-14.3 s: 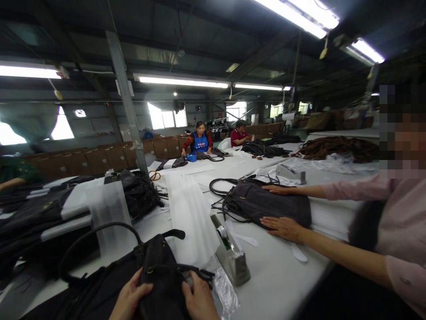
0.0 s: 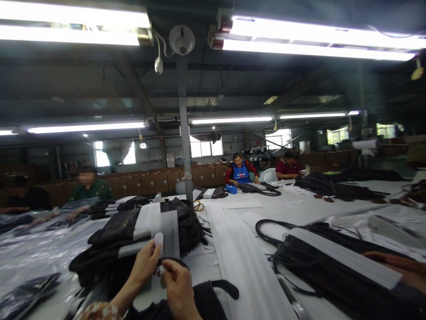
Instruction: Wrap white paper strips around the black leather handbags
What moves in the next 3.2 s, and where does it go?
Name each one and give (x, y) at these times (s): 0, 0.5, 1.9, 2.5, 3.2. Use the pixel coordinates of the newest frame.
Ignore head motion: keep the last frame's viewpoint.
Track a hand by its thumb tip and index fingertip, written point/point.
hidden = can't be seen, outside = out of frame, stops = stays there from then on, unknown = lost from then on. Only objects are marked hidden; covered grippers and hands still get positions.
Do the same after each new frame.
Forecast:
black leather handbag: (200, 304) (187, 303) (178, 302) (210, 292) (174, 311)
small white paper strip with rounded end: (158, 246) (165, 247) (166, 246) (166, 243) (165, 236)
left hand: (161, 242)/(159, 251) (165, 243)/(162, 249) (167, 239)/(164, 243) (165, 233)/(164, 238) (163, 220)/(161, 224)
right hand: (163, 270)/(160, 263) (166, 252)/(164, 255) (164, 247)/(164, 254) (166, 255)/(163, 259) (179, 266)/(166, 242)

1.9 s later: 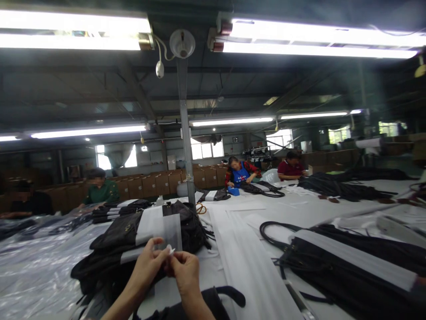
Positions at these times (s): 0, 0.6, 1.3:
black leather handbag: (183, 310) (216, 300) outside
small white paper strip with rounded end: (170, 252) (169, 247) (168, 241)
left hand: (171, 244)/(168, 248) (169, 238)/(168, 242) (166, 225)/(165, 228)
right hand: (167, 252)/(167, 259) (170, 260)/(166, 265) (183, 272)/(170, 246)

